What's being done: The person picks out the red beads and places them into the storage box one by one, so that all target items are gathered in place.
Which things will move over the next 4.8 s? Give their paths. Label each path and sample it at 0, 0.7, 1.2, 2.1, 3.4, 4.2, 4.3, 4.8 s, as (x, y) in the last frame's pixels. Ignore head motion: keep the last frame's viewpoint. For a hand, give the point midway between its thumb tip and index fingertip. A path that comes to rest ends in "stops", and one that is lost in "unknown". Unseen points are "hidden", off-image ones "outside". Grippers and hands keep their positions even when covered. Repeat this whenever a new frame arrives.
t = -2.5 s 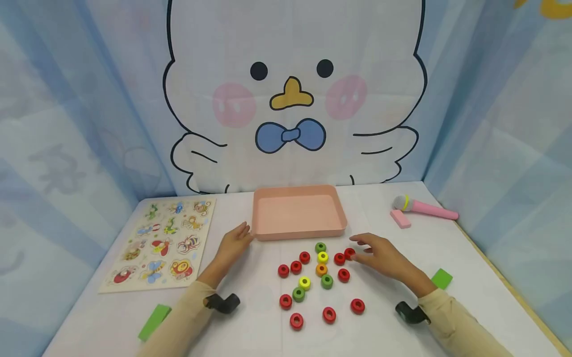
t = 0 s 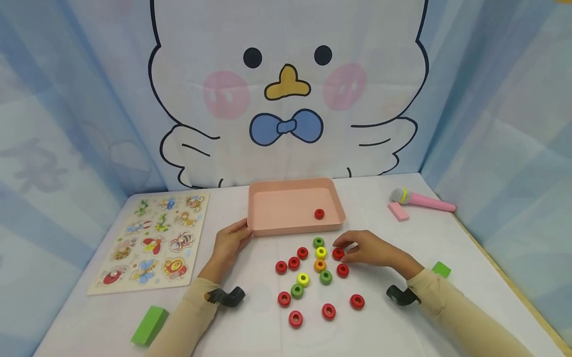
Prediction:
red bead: (338, 254) (330, 218) (317, 201) stops
red bead: (343, 270) (343, 270) (343, 270) (343, 270) (343, 270) (342, 270) (342, 269) (337, 249)
right hand: (338, 252) (331, 218) (318, 200) (316, 201) (339, 232) (340, 268) (340, 268) (337, 249)

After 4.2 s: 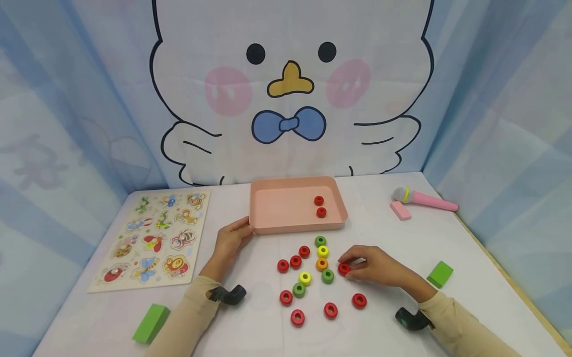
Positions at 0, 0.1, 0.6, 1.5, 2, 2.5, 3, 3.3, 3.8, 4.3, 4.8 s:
red bead: (344, 269) (344, 268) (339, 248) (318, 188) stops
right hand: (343, 267) (343, 267) (339, 248) (318, 189) (318, 188) (316, 189) (319, 187) (328, 192) (349, 238) (360, 291) (356, 299)

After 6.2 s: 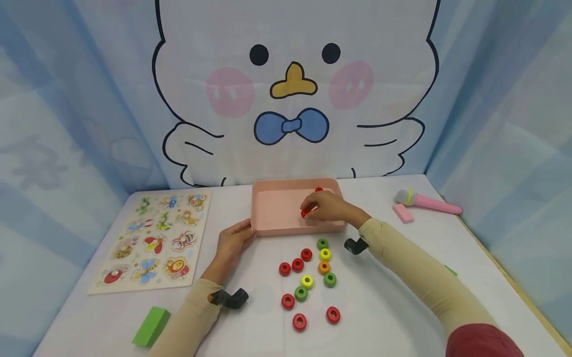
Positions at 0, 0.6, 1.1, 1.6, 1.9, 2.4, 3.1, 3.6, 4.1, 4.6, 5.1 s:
red bead: (307, 255) (307, 255) (307, 255) (307, 255) (307, 255) (305, 255) (304, 231) (302, 202) stops
right hand: (305, 214) (304, 214) (304, 214) (308, 218) (308, 238) (305, 257) (304, 233) (301, 203) stops

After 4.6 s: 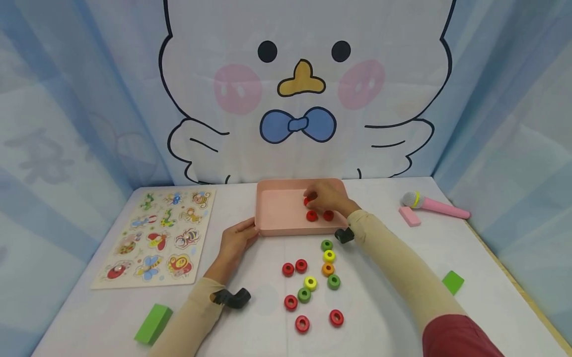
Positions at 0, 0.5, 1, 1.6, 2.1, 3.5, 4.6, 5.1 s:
red bead: (301, 266) (301, 266) (301, 266) (301, 266) (304, 238) (296, 193) stops
right hand: (307, 201) (309, 203) (307, 242) (300, 267) (304, 239) (296, 191) stops

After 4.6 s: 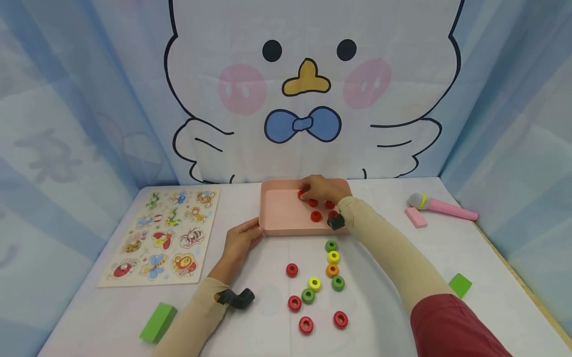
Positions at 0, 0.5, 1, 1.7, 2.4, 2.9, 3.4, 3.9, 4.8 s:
red bead: (292, 270) (292, 270) (292, 270) (292, 270) (290, 267) (289, 213) (293, 209) (294, 212) hidden
right hand: (301, 194) (298, 190) (289, 226) (285, 271) (289, 269) (289, 221) (292, 208) (292, 213) (288, 230)

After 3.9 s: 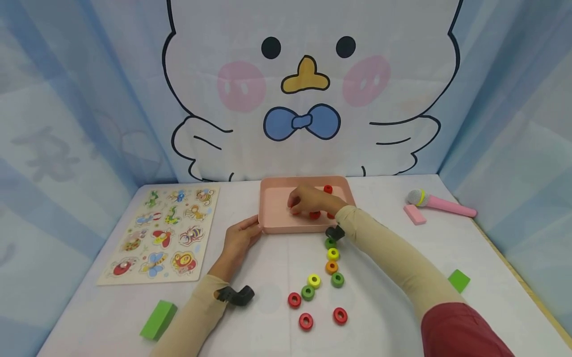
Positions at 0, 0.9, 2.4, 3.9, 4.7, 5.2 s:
red bead: (294, 300) (294, 300) (292, 241) (290, 198) stops
right hand: (291, 211) (288, 227) (292, 243) (291, 200) (293, 207) (294, 282)

